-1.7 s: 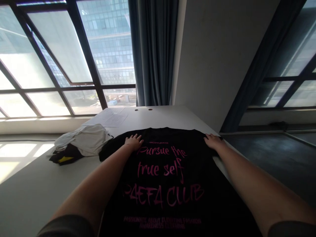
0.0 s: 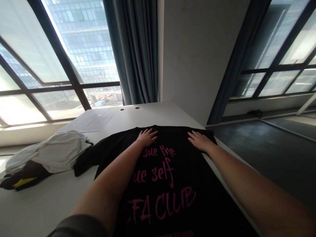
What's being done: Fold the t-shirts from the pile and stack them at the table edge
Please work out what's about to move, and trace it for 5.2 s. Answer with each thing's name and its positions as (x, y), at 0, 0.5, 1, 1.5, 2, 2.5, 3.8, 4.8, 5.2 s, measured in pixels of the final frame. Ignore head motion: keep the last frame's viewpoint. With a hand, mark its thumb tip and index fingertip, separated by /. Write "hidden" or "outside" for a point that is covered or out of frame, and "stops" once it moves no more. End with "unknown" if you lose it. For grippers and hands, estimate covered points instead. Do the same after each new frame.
black t-shirt with pink lettering: (163, 209) (163, 211) (162, 213) (161, 212) (162, 213) (159, 210) (150, 209) (150, 218) (151, 214)
right hand: (190, 137)/(190, 132) (206, 139)/(213, 139) (212, 136)/(211, 129) (213, 139)/(211, 136) (210, 140)/(208, 135) (213, 140)/(209, 132) unknown

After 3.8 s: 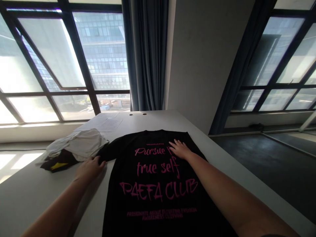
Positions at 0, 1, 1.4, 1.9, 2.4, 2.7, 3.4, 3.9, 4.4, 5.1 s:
left hand: (105, 160)/(100, 158) (111, 142)/(111, 141) (103, 141)/(102, 137) (102, 134)/(99, 134) unknown

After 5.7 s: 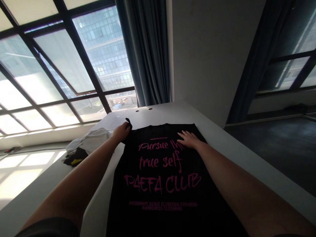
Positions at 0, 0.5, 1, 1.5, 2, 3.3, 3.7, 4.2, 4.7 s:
left hand: (129, 127)/(128, 125) (146, 142)/(140, 138) (143, 132)/(142, 131) (131, 136)/(133, 135) (140, 146)/(135, 147) (137, 149)/(136, 143) (138, 134)/(139, 132) (132, 131)/(130, 131) (131, 129)/(131, 128)
right hand: (177, 140)/(178, 133) (177, 140)/(178, 133) (176, 140)/(178, 133) (163, 140)/(162, 139) (150, 137)/(146, 136) (140, 144)/(139, 137) (142, 142)/(142, 135) stops

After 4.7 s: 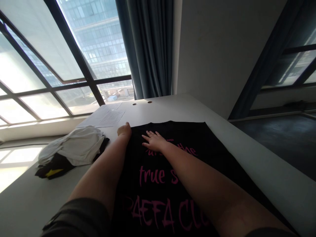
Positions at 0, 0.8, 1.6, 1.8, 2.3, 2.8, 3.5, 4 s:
left hand: (128, 127)/(128, 126) (140, 133)/(141, 128) (114, 190)/(120, 170) (110, 198)/(117, 191) (109, 200)/(105, 201) (108, 201)/(105, 199) stops
right hand: (142, 144)/(142, 135) (142, 143)/(149, 132) (142, 143)/(148, 132) (142, 144)/(144, 132) (142, 142)/(142, 134) (142, 130)/(143, 127) (126, 141)/(128, 132) (126, 141)/(130, 135)

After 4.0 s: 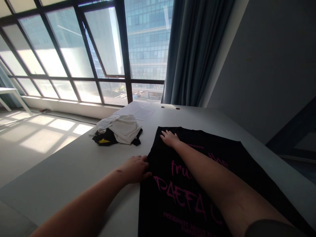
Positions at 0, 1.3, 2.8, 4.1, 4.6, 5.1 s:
black t-shirt with pink lettering: (202, 209) (202, 209) (202, 209) (195, 204) (203, 215) (203, 215)
left hand: (151, 175)/(147, 171) (152, 173)/(147, 171) outside unknown
right hand: (161, 135)/(163, 131) (159, 139)/(159, 133) outside (152, 134)/(155, 132) (188, 132)/(190, 130) (247, 157)/(245, 153)

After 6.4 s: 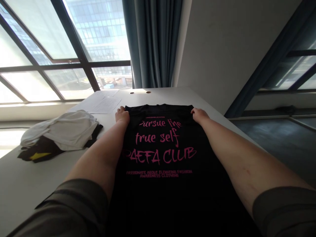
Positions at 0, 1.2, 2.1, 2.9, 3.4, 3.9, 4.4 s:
black t-shirt with pink lettering: (160, 167) (160, 167) (160, 167) (160, 167) (159, 166) (159, 177) (159, 177)
left hand: (131, 115)/(130, 114) (147, 111)/(142, 108) (130, 189)/(134, 166) outside outside outside (149, 182)/(156, 165)
right hand: (194, 115)/(191, 114) (173, 116)/(174, 112) (175, 120)/(176, 115) outside unknown

